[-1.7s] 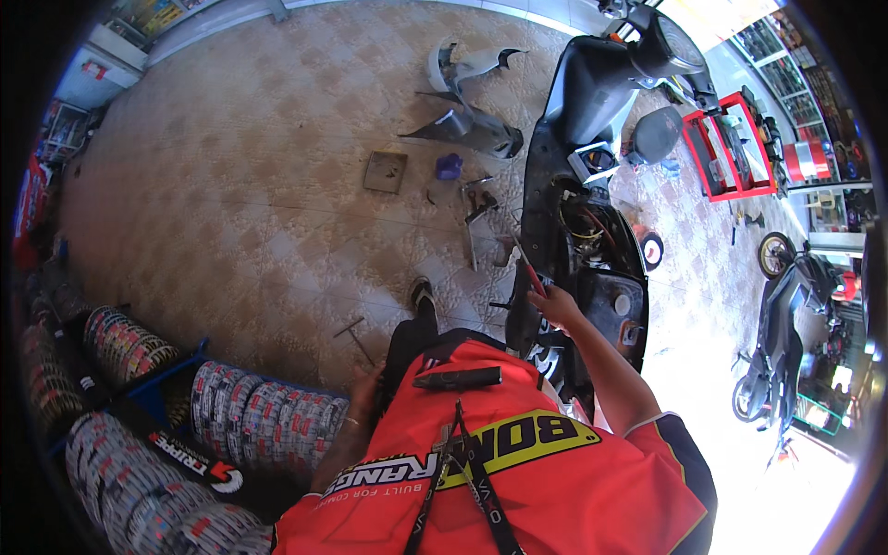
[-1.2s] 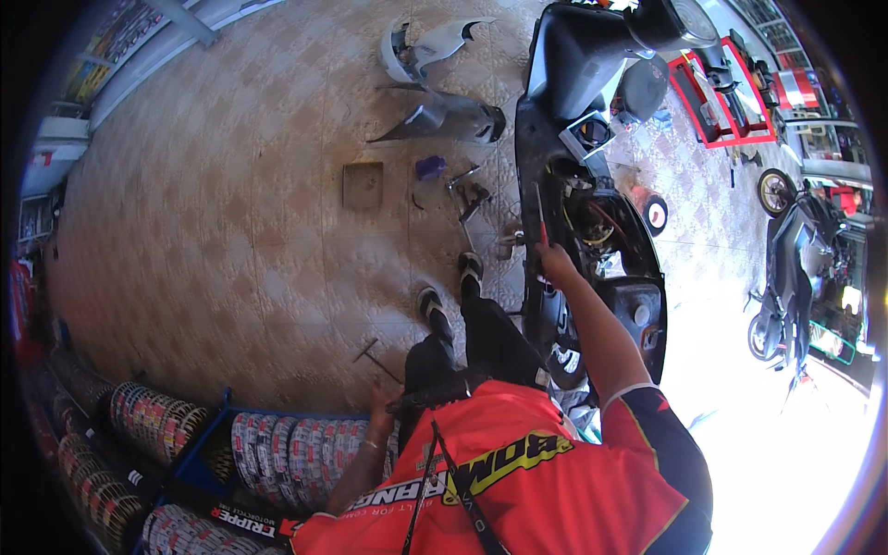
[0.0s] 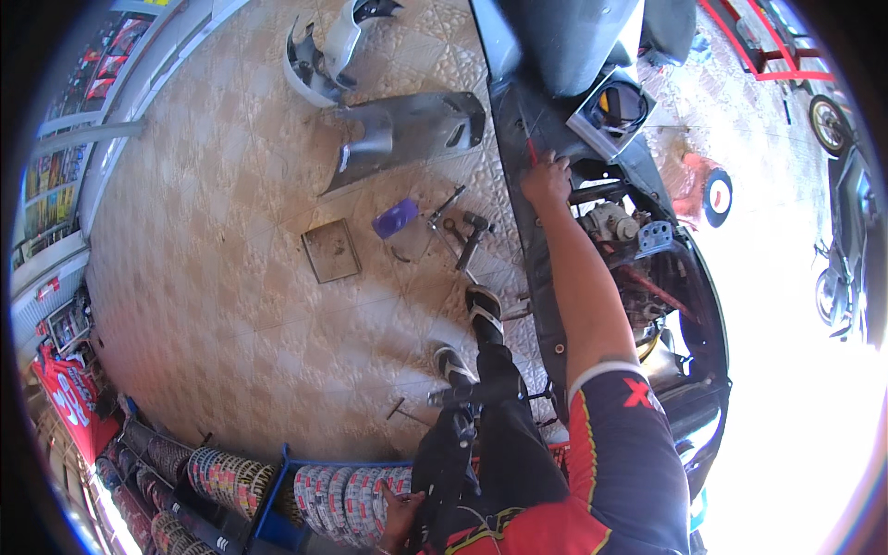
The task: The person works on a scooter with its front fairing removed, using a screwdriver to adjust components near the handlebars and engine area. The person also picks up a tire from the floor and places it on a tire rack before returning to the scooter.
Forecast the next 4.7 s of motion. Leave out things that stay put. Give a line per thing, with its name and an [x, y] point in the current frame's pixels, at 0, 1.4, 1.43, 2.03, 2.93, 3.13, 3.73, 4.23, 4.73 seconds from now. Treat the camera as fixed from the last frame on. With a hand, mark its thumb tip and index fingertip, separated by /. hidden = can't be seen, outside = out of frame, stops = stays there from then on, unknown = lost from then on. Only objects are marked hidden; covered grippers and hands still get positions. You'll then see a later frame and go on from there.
red-handled screwdriver: [531, 147] [462, 212] stops
left hand: [421, 498]/[379, 483] [420, 490]/[382, 465] [423, 490]/[383, 465] [437, 496]/[398, 472] [450, 493]/[410, 468] [458, 480]/[414, 454] [463, 469]/[425, 439] [463, 472]/[424, 442] [494, 468]/[453, 436]
right hand: [530, 165]/[551, 151] [814, 113]/[807, 119] [813, 110]/[807, 118] [818, 92]/[813, 108] [811, 99]/[814, 108] [816, 96]/[816, 104] [820, 106]/[819, 111] [817, 112]/[818, 126] [826, 123]/[826, 129]

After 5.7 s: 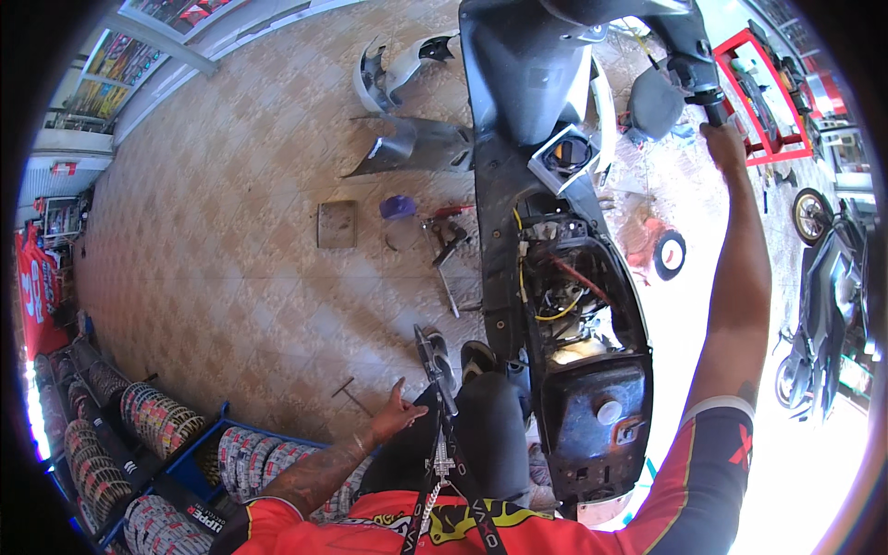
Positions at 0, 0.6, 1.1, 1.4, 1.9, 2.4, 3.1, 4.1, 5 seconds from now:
left hand: [426, 409]/[402, 380] [409, 416]/[382, 391] [423, 408]/[397, 380] [434, 409]/[409, 383] [409, 416]/[384, 395] [425, 409]/[401, 385] [411, 423]/[394, 403] [541, 352]/[535, 336] [572, 340]/[561, 317]
right hand: [702, 125]/[710, 136] [705, 123]/[716, 134] [700, 129]/[708, 140] [712, 127]/[719, 134] [700, 115]/[709, 125] [698, 117]/[706, 127] [693, 103]/[700, 113] [669, 105]/[680, 101] [681, 122]/[712, 94]

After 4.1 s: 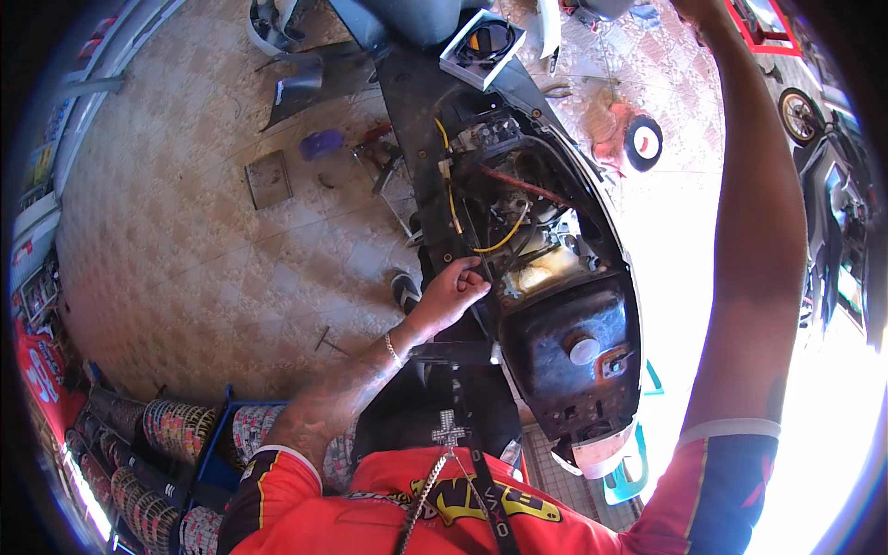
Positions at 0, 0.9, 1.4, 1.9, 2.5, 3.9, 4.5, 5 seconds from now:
round metal fuel cap: [584, 350] [584, 350] [583, 352] [581, 347] [643, 353] stops
left hand: [486, 287]/[480, 265] [526, 262]/[511, 234] [526, 265]/[514, 233] [523, 267]/[512, 233] [516, 263]/[502, 226] [510, 259]/[499, 222] stops
right hand: outside outside [566, 349]/[602, 342] [576, 366]/[574, 344] [633, 365]/[654, 347] stops

